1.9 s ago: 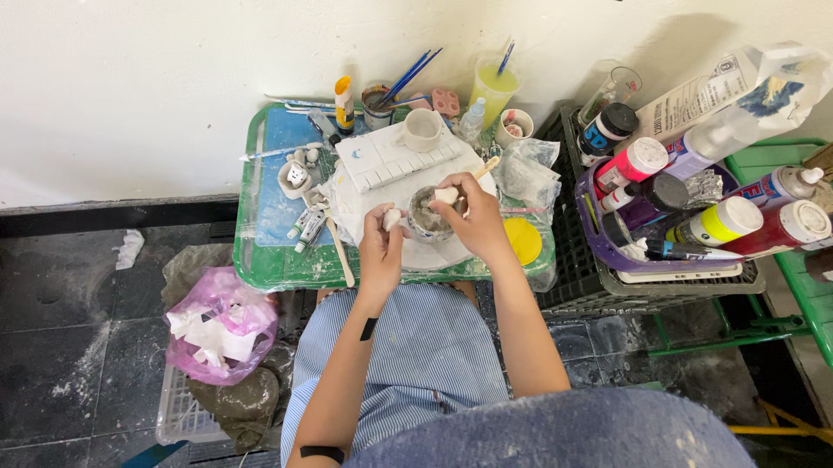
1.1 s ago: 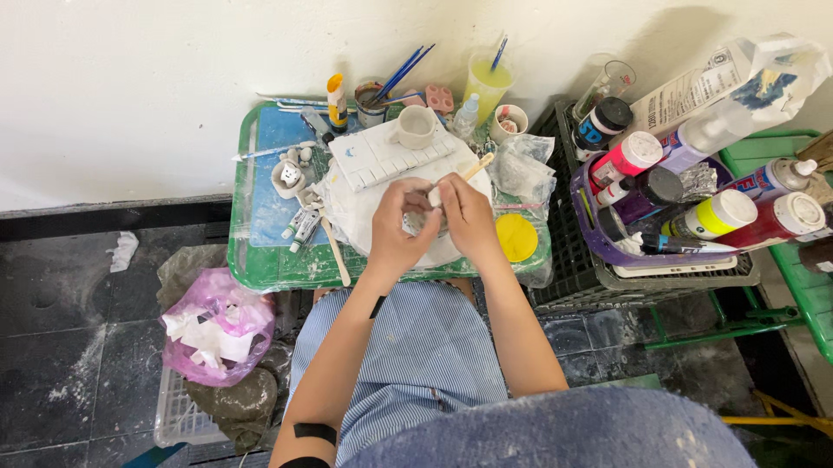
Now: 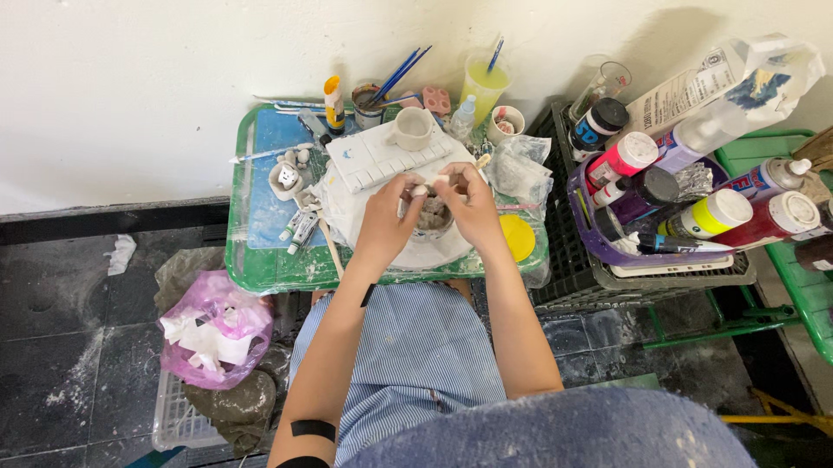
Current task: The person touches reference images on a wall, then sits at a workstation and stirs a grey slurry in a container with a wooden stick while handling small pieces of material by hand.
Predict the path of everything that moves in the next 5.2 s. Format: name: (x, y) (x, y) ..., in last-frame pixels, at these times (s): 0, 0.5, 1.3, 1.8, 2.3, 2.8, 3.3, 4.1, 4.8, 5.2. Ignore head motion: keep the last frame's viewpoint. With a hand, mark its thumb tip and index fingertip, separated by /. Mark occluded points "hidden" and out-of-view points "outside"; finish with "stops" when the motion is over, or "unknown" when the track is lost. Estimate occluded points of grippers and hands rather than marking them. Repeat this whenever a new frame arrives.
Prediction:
white clay chunk: (441, 181) (444, 187) (429, 195) (451, 195) (424, 190) (437, 191) (444, 198) (444, 202) (431, 193) (432, 193)
left hand: (424, 198)/(419, 181) (425, 203)/(414, 192) (421, 204)/(420, 190) (415, 196)/(410, 186) (423, 196)/(421, 198) (420, 198)/(424, 182) (426, 199)/(422, 191) stops
right hand: (440, 184)/(442, 177) (436, 194)/(448, 177) (430, 199)/(434, 198) (430, 196)/(429, 183) (429, 197)/(425, 198) (437, 196)/(436, 184) (428, 206)/(436, 195) (434, 206)/(447, 193) (439, 202)/(433, 184) (440, 200)/(429, 186)

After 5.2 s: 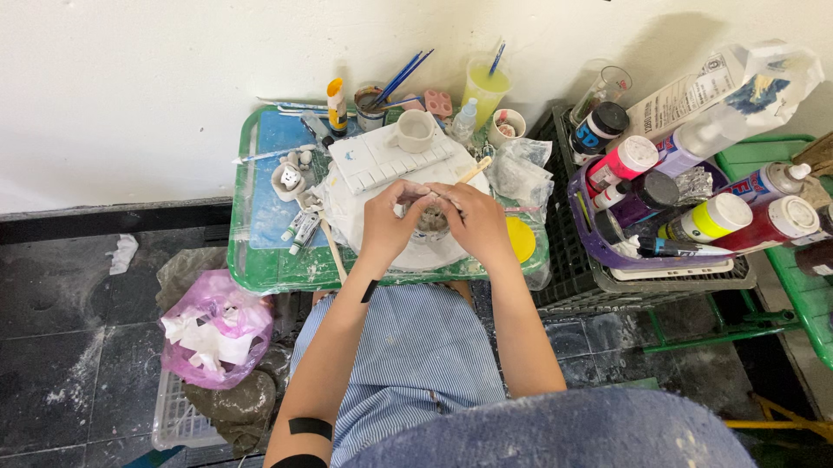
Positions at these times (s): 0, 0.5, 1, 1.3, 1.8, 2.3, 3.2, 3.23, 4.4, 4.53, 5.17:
left hand: (429, 199)/(424, 191) (432, 204)/(424, 198) (435, 197)/(432, 200) (440, 201)/(433, 205) (429, 207)/(426, 199) (440, 214)/(438, 195) (436, 192)/(428, 205) (436, 192)/(429, 203) (431, 191)/(435, 197) (431, 188)/(437, 197) (434, 189)/(441, 201)
right hand: (440, 201)/(430, 187) (440, 196)/(439, 187) (445, 191)/(435, 202) (448, 188)/(440, 206) (452, 193)/(444, 201) (442, 192)/(442, 199) (443, 187)/(438, 201) (443, 188)/(437, 201) (440, 183)/(437, 196) (440, 184)/(436, 198) (448, 180)/(437, 198)

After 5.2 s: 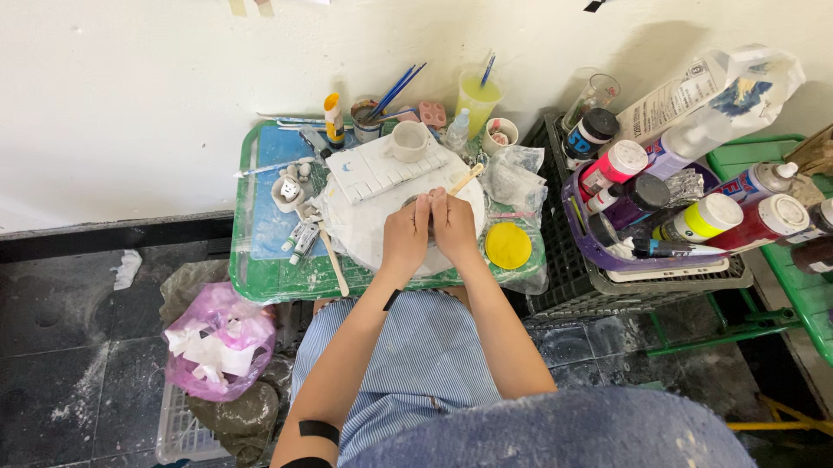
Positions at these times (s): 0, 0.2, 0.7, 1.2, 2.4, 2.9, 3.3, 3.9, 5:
left hand: (424, 198)/(433, 210) (425, 195)/(433, 207) (424, 193)/(428, 210) (422, 188)/(424, 210) (437, 211)/(427, 196) (430, 198)/(428, 187) (425, 199)/(421, 189) (431, 194)/(429, 195) (426, 189)/(430, 209)
right hand: (438, 190)/(429, 207) (438, 188)/(431, 207) (438, 190)/(426, 207) (441, 185)/(429, 205) (445, 194)/(439, 204) (441, 197)/(437, 187) (437, 197)/(432, 182) (440, 198)/(437, 209) (443, 182)/(436, 201)

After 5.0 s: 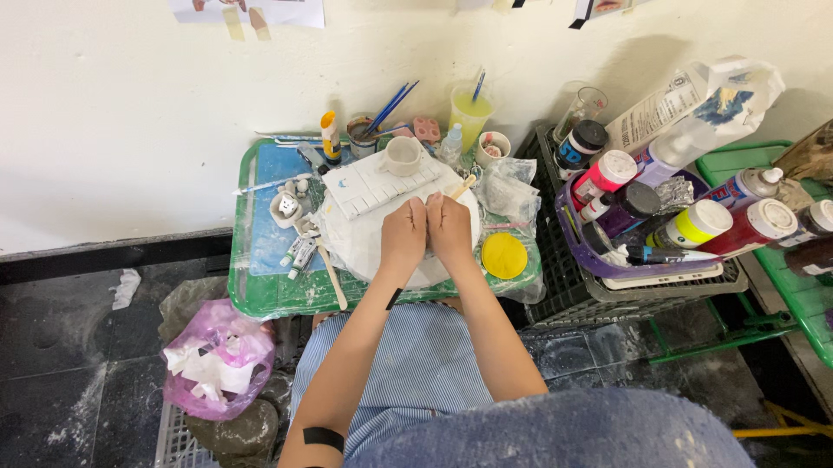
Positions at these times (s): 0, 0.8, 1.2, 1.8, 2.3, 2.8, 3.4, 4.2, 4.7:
left hand: (418, 199)/(423, 219) (426, 215)/(420, 204) (428, 217)/(420, 200) (429, 215)/(425, 212) (422, 218)/(416, 206) (411, 214)/(413, 204) (409, 217)/(406, 204) (415, 222)/(410, 210) (412, 225)/(412, 216)
right hand: (435, 193)/(429, 212) (434, 199)/(431, 209) (433, 199)/(427, 210) (437, 196)/(427, 219) (433, 198)/(424, 215) (421, 218)/(421, 200) (419, 221)/(416, 200) (427, 218)/(424, 207) (434, 215)/(432, 208)

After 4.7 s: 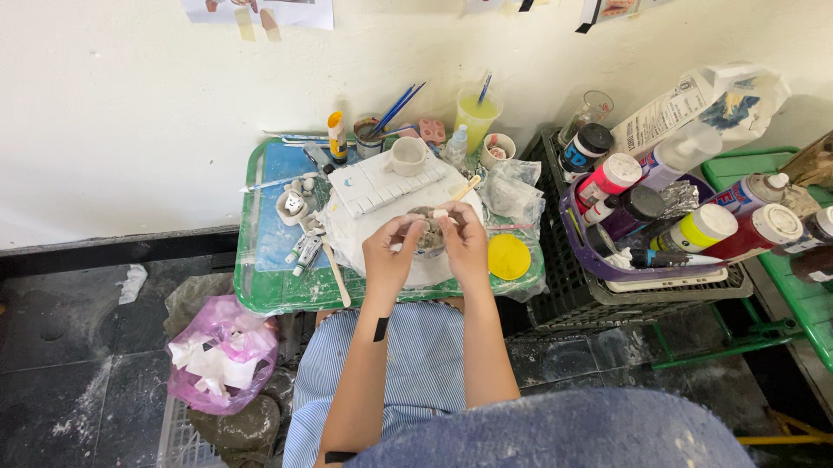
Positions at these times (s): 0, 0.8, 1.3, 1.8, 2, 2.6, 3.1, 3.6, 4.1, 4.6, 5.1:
small container of grey slurry: (426, 233) (425, 232) (425, 235) (422, 239) (423, 239) (402, 243) (405, 246) stops
white clay chunk: (440, 213) (442, 245) (443, 262) (449, 258) (451, 255) (436, 238) (428, 224) (422, 238) hidden hidden hidden
white clay lump: hidden hidden hidden hidden hidden hidden hidden hidden (423, 240) (411, 230) (406, 231)
left hand: (418, 226)/(418, 217) (409, 258)/(397, 219) (424, 262)/(395, 231) (432, 266)/(395, 218) (432, 266)/(396, 222) (419, 271)/(377, 227) (416, 266)/(384, 228) (416, 267)/(382, 230) (424, 255)/(415, 233) (408, 244)/(395, 217) (410, 237)/(402, 238)
right hand: (440, 217)/(438, 209) (437, 274)/(440, 264) (443, 273)/(450, 270) (451, 267)/(463, 273) (454, 264)/(465, 270) (441, 247)/(444, 232) (432, 232)/(435, 221) (425, 228)/(427, 218) (432, 228)/(430, 198) (414, 240)/(410, 220) (422, 227)/(410, 230)

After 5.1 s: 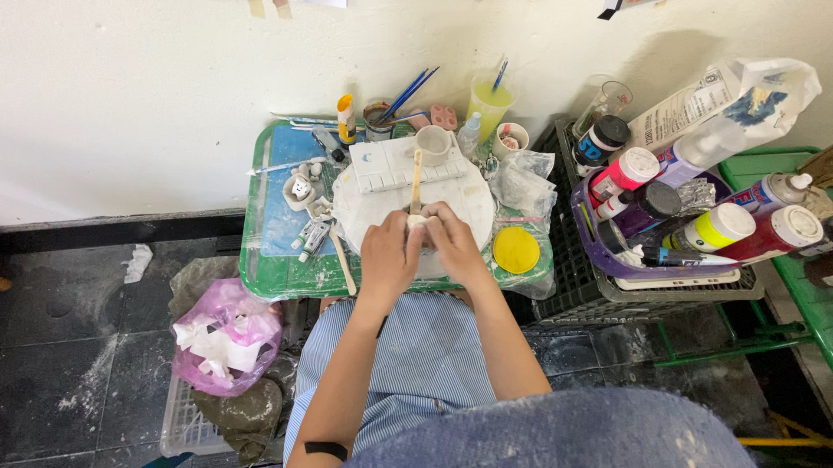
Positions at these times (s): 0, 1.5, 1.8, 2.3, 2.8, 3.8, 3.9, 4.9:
white clay lump: (416, 221) (439, 211) (427, 208) hidden hidden (433, 205) (433, 205) (428, 200)
left hand: (420, 228)/(412, 228) (429, 224)/(424, 213) (428, 214)/(421, 213) (415, 207)/(416, 218) (416, 204)/(423, 217) (418, 201)/(423, 230) (418, 195)/(420, 224) (425, 206)/(417, 206)
right hand: (433, 218)/(420, 221) (452, 197)/(443, 204) (439, 199)/(434, 199) (425, 208)/(419, 203) (427, 205)/(422, 214) (438, 202)/(432, 213) (441, 202)/(431, 207) (436, 202)/(429, 196)

